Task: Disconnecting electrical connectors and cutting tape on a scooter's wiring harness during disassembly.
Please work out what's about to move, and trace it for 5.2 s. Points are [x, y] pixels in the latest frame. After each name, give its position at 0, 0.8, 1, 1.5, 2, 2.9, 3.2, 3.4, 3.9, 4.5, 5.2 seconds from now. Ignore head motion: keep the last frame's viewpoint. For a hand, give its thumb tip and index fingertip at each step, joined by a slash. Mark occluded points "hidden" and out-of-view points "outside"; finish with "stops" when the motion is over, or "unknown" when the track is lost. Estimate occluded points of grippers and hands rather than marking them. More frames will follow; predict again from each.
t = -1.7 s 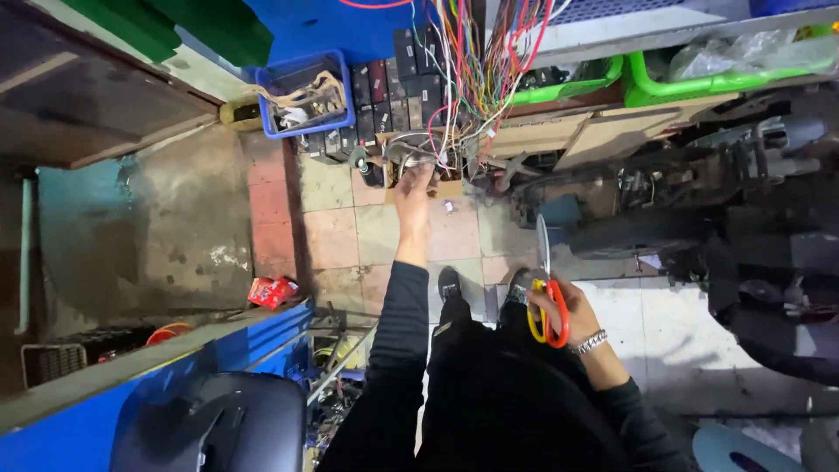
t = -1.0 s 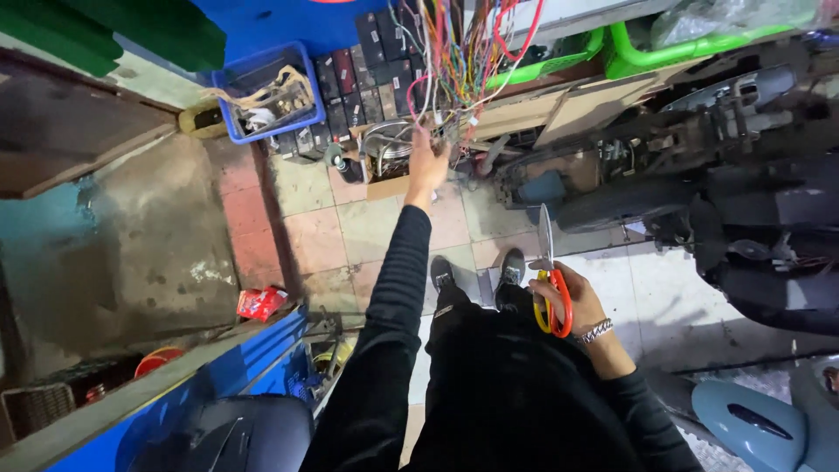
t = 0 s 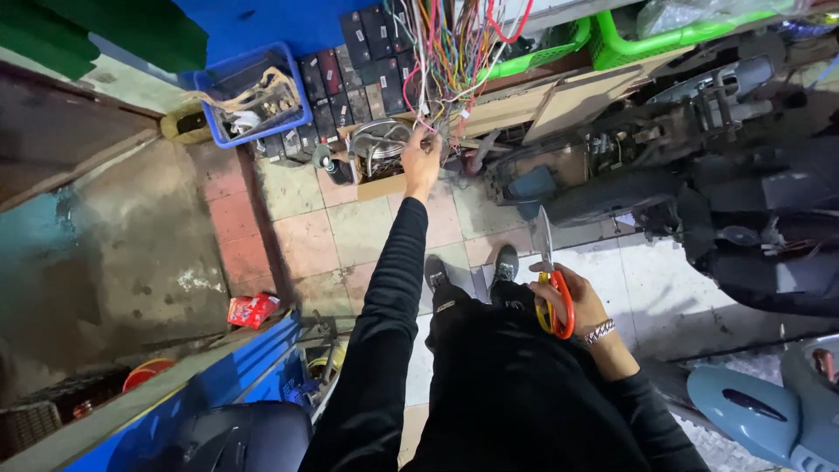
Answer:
red and yellow handled scissors: [552, 282] [540, 284] [522, 282] [471, 271] [459, 274] [652, 465] outside outside outside outside outside
thin yellow wire piece: hidden [446, 178] [438, 210] [418, 237] [400, 248] [679, 432] outside outside outside outside outside
left hand: [439, 135]/[432, 124] [453, 184]/[450, 181] [443, 205]/[446, 209] [418, 244]/[419, 241] [405, 248]/[406, 245] [679, 441]/[673, 438] outside outside outside outside outside
right hand: [530, 284]/[529, 273] [517, 285]/[520, 283] [504, 290]/[509, 279] [449, 280]/[458, 270] [442, 277]/[452, 272] [632, 461]/[661, 449] outside outside outside outside outside

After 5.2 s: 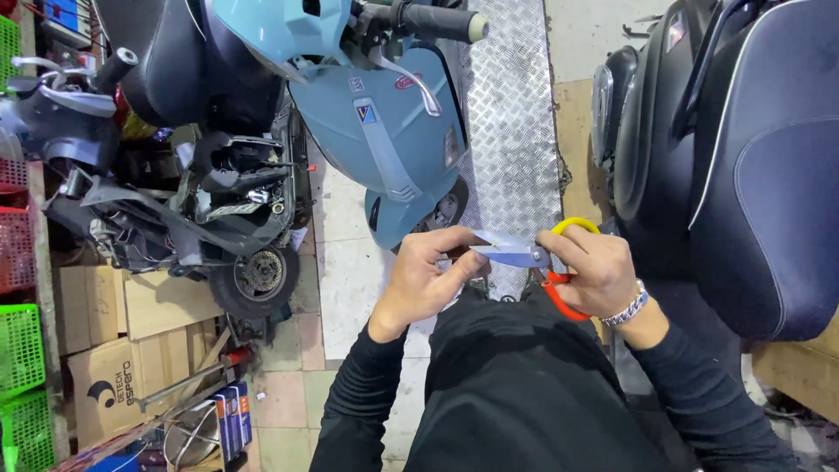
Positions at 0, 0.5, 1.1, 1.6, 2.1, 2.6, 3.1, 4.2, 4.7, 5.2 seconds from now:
red and yellow handled scissors: [543, 260] [582, 247] [591, 188] [584, 173] [638, 169] [663, 101] outside outside outside outside
thin yellow wire piece: [482, 248] [535, 217] [545, 201] [539, 222] [601, 189] [631, 112] outside outside outside outside
left hand: [490, 251]/[493, 251] [535, 215]/[544, 224] [551, 188]/[549, 186] [541, 195]/[536, 189] [609, 186]/[598, 183] [640, 102]/[627, 105] outside outside outside outside
right hand: [541, 268]/[537, 243] [563, 266]/[549, 259] [547, 213]/[557, 156] [541, 208]/[540, 168] [598, 202]/[595, 167] [628, 128]/[617, 100] outside outside outside outside

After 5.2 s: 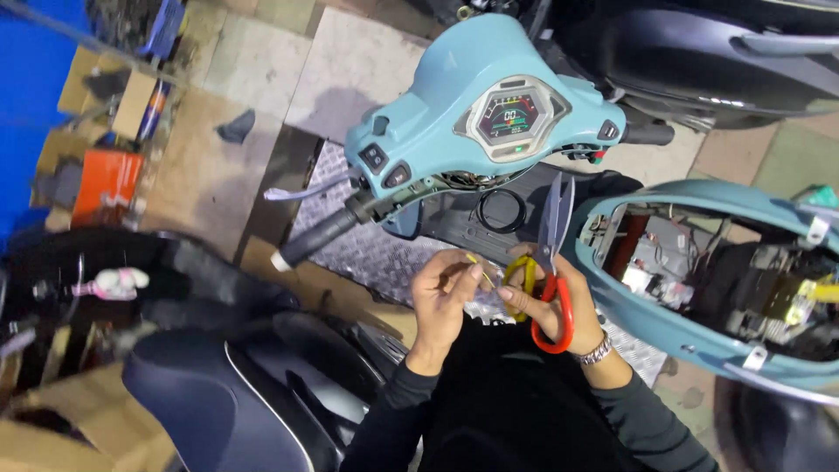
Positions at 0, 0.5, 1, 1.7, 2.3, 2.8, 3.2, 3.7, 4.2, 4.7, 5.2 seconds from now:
red and yellow handled scissors: [547, 273] [601, 287] [629, 276] [630, 275] [631, 283] [633, 286] [637, 287] [638, 288] [661, 318] [584, 282] [527, 285]
thin yellow wire piece: [481, 270] [563, 267] [590, 267] [595, 274] [592, 295] [597, 297] [599, 300] [599, 302] [606, 312] [552, 292] [542, 277]
left hand: [482, 266]/[478, 259] [559, 281]/[557, 271] [588, 279]/[588, 269] [603, 278]/[596, 286] [602, 298]/[592, 292] [610, 306]/[597, 299] [608, 311]/[596, 305] [609, 315]/[597, 310] [610, 314]/[604, 312] [550, 293]/[550, 280] [539, 273]/[539, 271]
right hand: [504, 287]/[515, 251] [591, 304]/[593, 265] [618, 292]/[615, 262] [627, 287]/[623, 260] [630, 296]/[623, 267] [632, 299]/[623, 271] [634, 298]/[626, 272] [637, 298]/[625, 274] [637, 335]/[633, 335] [575, 309]/[560, 284] [519, 286]/[527, 278]

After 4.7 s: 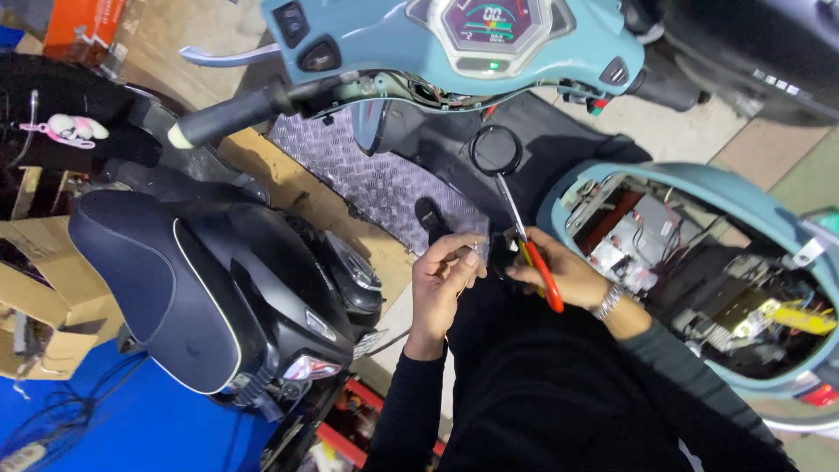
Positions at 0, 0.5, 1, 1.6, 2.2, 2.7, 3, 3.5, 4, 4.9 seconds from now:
red and yellow handled scissors: [528, 249] [497, 236] [512, 197] [512, 197] [512, 197] [512, 197] [512, 197] [512, 197] hidden hidden
thin yellow wire piece: [477, 252] [488, 232] [466, 242] [473, 269] [459, 249] [498, 209] [536, 184] [530, 158] [679, 181] [604, 144]
light blue handlebar cover with speedometer: [472, 29] [472, 29] [472, 29] [472, 29] [472, 29] [472, 29] [472, 29] [497, 31] [489, 200] [471, 183]
left hand: [474, 252]/[481, 238] [485, 227]/[487, 225] [462, 224]/[462, 228] [474, 256]/[473, 252] [465, 241]/[460, 232] [370, 94]/[361, 88] [411, 113]/[407, 89] outside [527, 271]/[511, 277] [476, 233]/[472, 227]
right hand: [509, 274]/[506, 244] [490, 235]/[501, 229] [505, 212]/[517, 204] [460, 279]/[464, 273] [448, 259]/[461, 251] [504, 202]/[497, 200] [542, 179]/[534, 177] [534, 152]/[522, 153] [690, 178]/[673, 183] [601, 146]/[592, 146]

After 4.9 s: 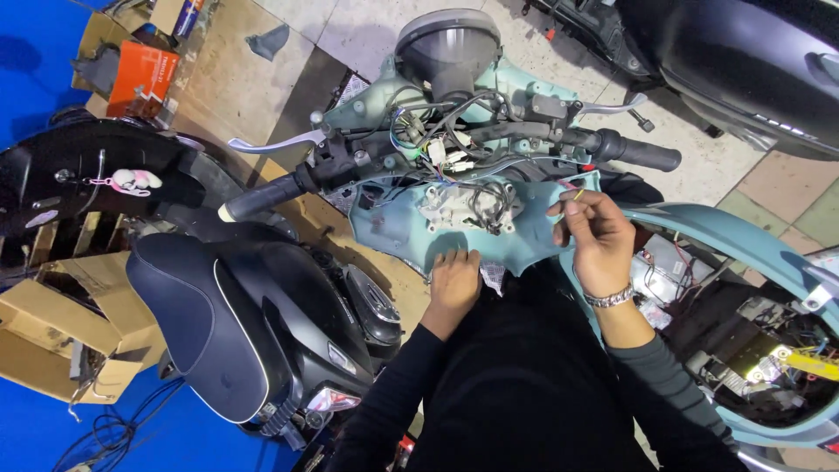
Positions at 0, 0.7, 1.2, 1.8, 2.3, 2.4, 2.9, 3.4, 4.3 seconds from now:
thin yellow wire piece: [572, 201] hidden hidden hidden hidden hidden hidden hidden [521, 137]
left hand: [476, 269]/[473, 264] [485, 250]/[474, 238] [474, 242]/[464, 231] [441, 166]/[438, 166] [446, 164]/[442, 134] [447, 162]/[441, 128] [440, 154]/[435, 146] [452, 153]/[434, 158] [448, 159]/[439, 145]
right hand: [569, 203]/[562, 202] [467, 155]/[451, 142] [460, 154]/[454, 162] [458, 159]/[461, 149] [462, 155]/[470, 147] [460, 154]/[468, 148] [459, 158]/[467, 151] [454, 161]/[466, 156] [520, 172]/[508, 120]

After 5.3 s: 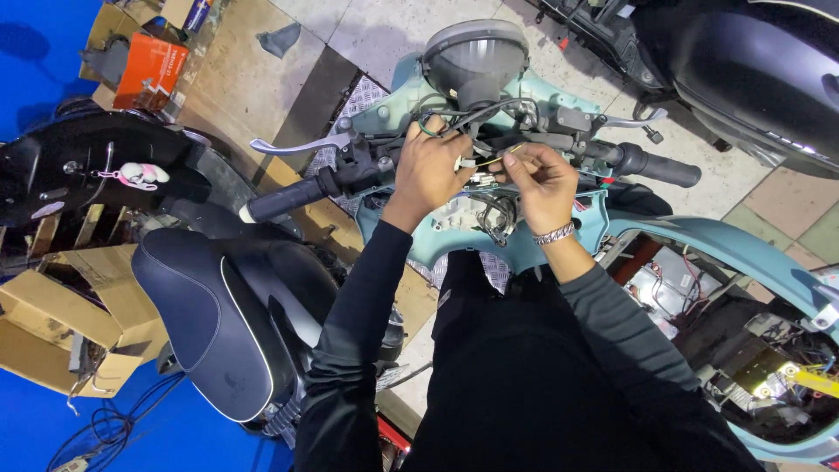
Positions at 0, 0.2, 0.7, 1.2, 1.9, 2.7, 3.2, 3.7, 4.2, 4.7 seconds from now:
thin yellow wire piece: [498, 159] [500, 159] [497, 165] [496, 161] [495, 166] [489, 173] [490, 169] [486, 177] hidden hidden
light blue handlebar cover with speedometer: [477, 223] [477, 223] [477, 223] [477, 223] [477, 223] [477, 223] [477, 223] [477, 223] [492, 241] [502, 252]
white electrical connector: [465, 163] [466, 163] [466, 164] [465, 163] [465, 164] [466, 166] [467, 165] [474, 177] stops
left hand: [468, 171]/[463, 160] [470, 169]/[464, 160] [470, 169]/[464, 161] [469, 171]/[462, 162] [467, 169]/[464, 162] [467, 170]/[463, 164] [467, 169]/[465, 161] [391, 262]/[360, 261] [423, 273]/[426, 288] [472, 334]/[457, 278]
right hand: [506, 154]/[506, 151] [509, 155]/[509, 153] [504, 164]/[505, 161] [495, 162]/[503, 155] [479, 168]/[488, 164] [475, 168]/[484, 168] [480, 171]/[486, 165] [607, 208]/[643, 193] [605, 242]/[620, 236] [653, 227]/[636, 220]

